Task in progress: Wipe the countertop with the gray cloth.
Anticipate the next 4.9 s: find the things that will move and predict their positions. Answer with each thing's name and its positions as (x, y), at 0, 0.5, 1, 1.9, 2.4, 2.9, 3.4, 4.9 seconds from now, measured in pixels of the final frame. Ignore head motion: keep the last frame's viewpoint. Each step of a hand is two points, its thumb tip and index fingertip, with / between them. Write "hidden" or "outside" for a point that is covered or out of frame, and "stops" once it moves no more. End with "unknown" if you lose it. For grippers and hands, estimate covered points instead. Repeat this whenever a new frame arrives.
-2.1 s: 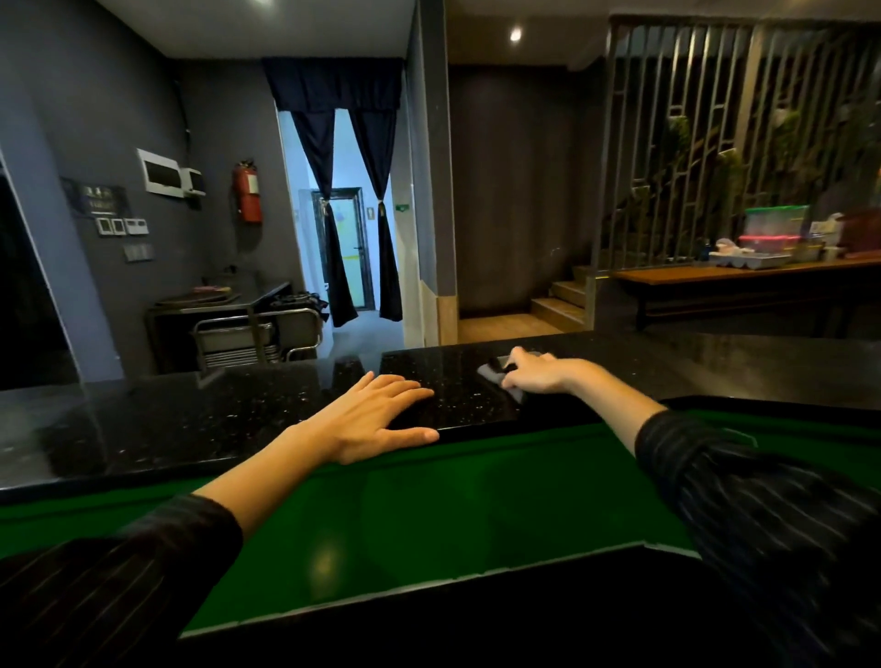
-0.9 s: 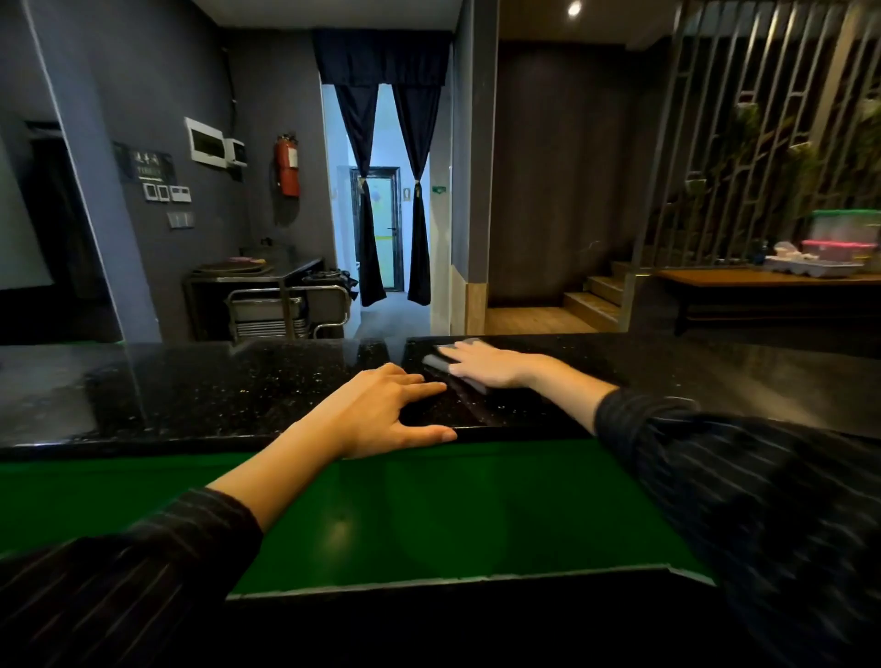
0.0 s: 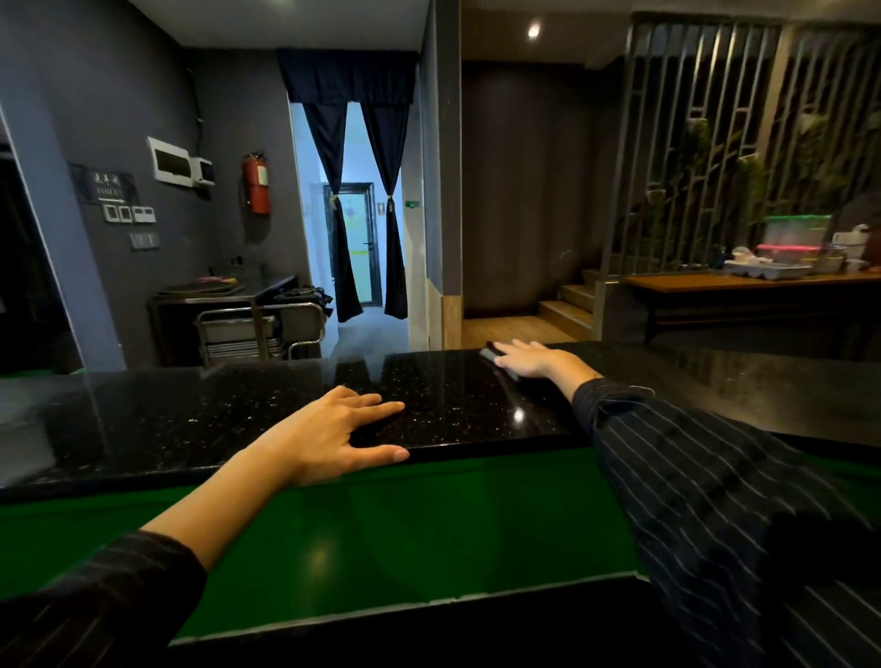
gray cloth: (501, 358) (451, 382) (461, 395) (425, 365) (295, 384) (297, 392) (422, 401) (272, 384)
left hand: (402, 455)/(406, 401) (403, 451)/(400, 401) (410, 451)/(393, 401) (244, 415)/(273, 403) (229, 419)/(276, 405) (215, 419)/(220, 424) (215, 434)/(215, 435) (42, 452)/(95, 425)
right hand: (494, 360)/(497, 347) (440, 381)/(440, 363) (421, 399)/(429, 379) (408, 363)/(428, 352) (278, 388)/(290, 369) (266, 395)/(292, 378) (396, 397)/(410, 377) (261, 381)/(276, 366)

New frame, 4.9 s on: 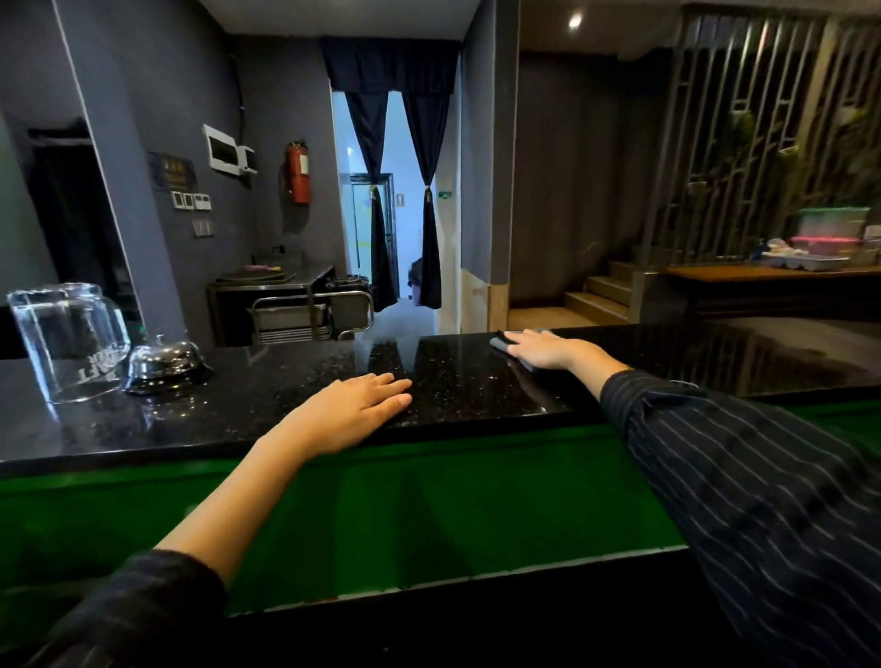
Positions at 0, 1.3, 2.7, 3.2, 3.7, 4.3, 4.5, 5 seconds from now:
gray cloth: (515, 350) (352, 353) (305, 402) (294, 417) (278, 410) (395, 399) (416, 387) (331, 396)
left hand: (408, 399)/(411, 381) (360, 389)/(367, 391) (267, 415)/(308, 386) (208, 404)/(244, 406) (200, 402)/(236, 410) (480, 420)/(424, 395) (485, 408)/(447, 390) (293, 413)/(301, 406)
right hand: (515, 346)/(508, 335) (340, 357)/(344, 340) (311, 410)/(305, 388) (304, 442)/(293, 400) (279, 430)/(262, 395) (540, 396)/(542, 378) (544, 396)/(544, 374) (537, 394)/(543, 382)

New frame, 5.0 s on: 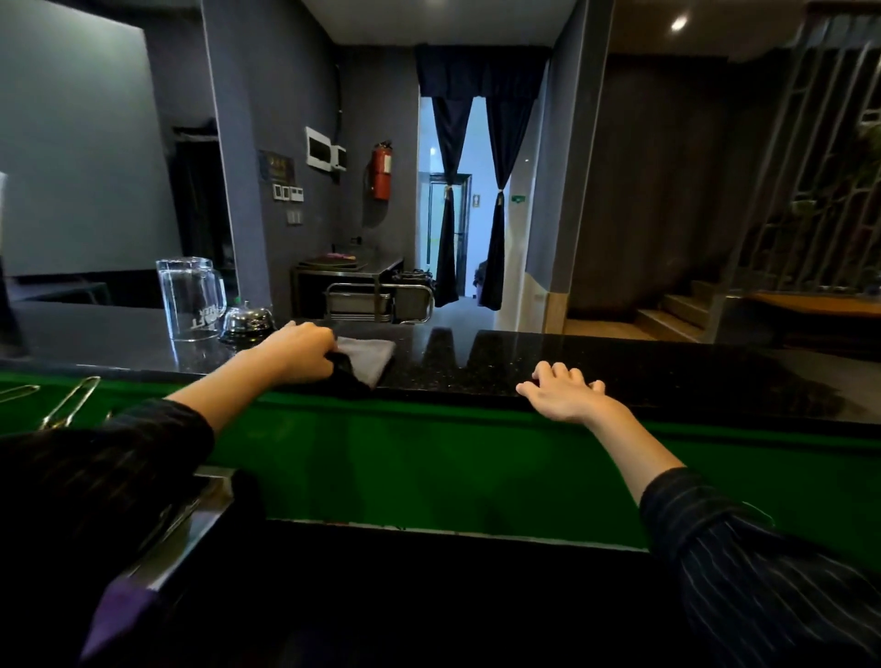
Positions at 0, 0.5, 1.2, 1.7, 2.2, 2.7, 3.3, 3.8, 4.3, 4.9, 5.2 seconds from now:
gray cloth: (355, 359) (350, 345) (455, 350) (587, 371) (522, 342) (597, 370) (584, 333) (673, 370) (651, 382) (686, 404) (780, 405)
left hand: (325, 366)/(333, 364) (398, 358)/(358, 336) (464, 360)/(447, 352) (607, 392)/(590, 380) (546, 354)/(527, 336) (601, 385)/(596, 364) (600, 344)/(588, 331) (667, 390)/(681, 378) (553, 364)/(553, 357) (565, 361)/(545, 380) (655, 380)/(633, 377)
right hand: (520, 382)/(534, 376) (520, 380)/(534, 372) (613, 368)/(611, 369) (627, 345)/(620, 344) (637, 320)/(617, 346) (685, 330)/(669, 334) (695, 377)/(679, 352) (699, 349)/(698, 336) (593, 366)/(589, 356) (623, 392)/(614, 372) (701, 387)/(695, 372)

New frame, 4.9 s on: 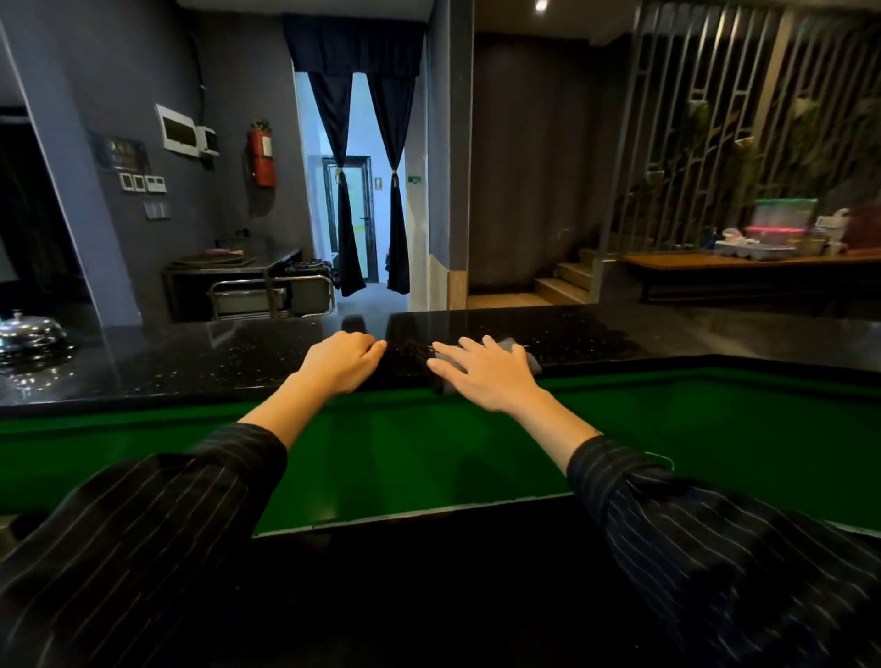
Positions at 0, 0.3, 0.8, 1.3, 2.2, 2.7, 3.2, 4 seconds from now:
gray cloth: (493, 365) (574, 354) (562, 331) (527, 313) (583, 319) (567, 310) (624, 342) (492, 349)
left hand: (382, 338)/(371, 360) (467, 346)/(457, 345) (471, 341)/(469, 336) (485, 340)/(471, 335) (556, 341)/(546, 324) (550, 345)/(545, 328) (530, 354)/(529, 345) (291, 372)/(303, 360)
right hand: (432, 362)/(435, 343) (508, 347)/(512, 333) (515, 323)/(526, 314) (502, 305)/(512, 302) (558, 315)/(569, 313) (552, 306)/(565, 304) (578, 332)/(596, 326) (438, 341)/(476, 331)

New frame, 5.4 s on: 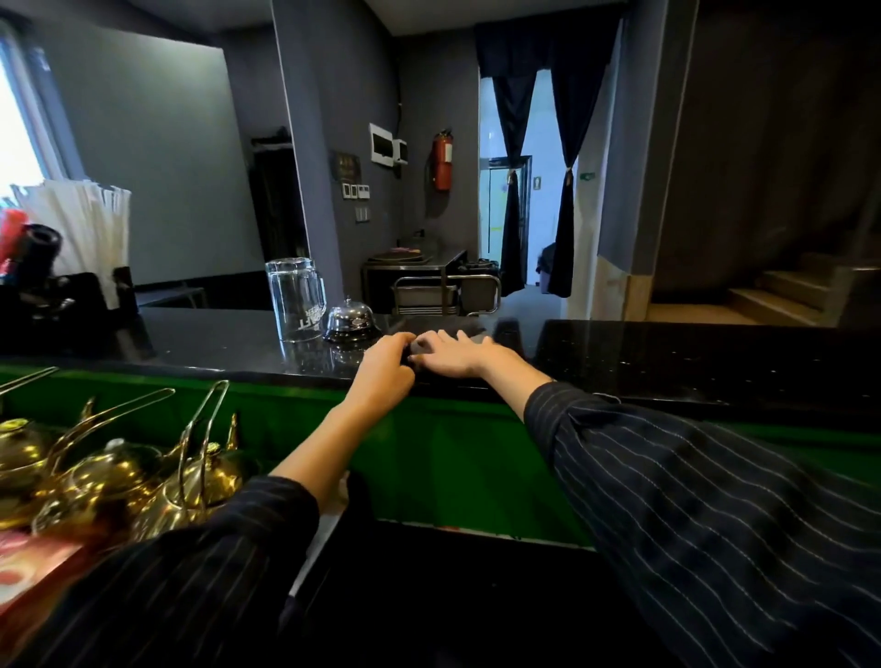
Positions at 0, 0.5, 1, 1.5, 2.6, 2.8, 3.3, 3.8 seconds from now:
gray cloth: (449, 350) (566, 378) (766, 405) (802, 412) (457, 399) (378, 385) (311, 347) (323, 354)
left hand: (399, 373)/(410, 339) (509, 400)/(512, 356) (640, 435)/(641, 380) (734, 455)/(722, 365) (417, 401)/(399, 376) (333, 397)/(348, 365) (265, 350)/(284, 339) (296, 357)/(306, 361)
right hand: (410, 360)/(420, 341) (507, 403)/(508, 362) (724, 435)/(701, 369) outside/(805, 408) (498, 382)/(527, 358) (399, 393)/(415, 366) (335, 351)/(340, 342) (321, 370)/(342, 338)

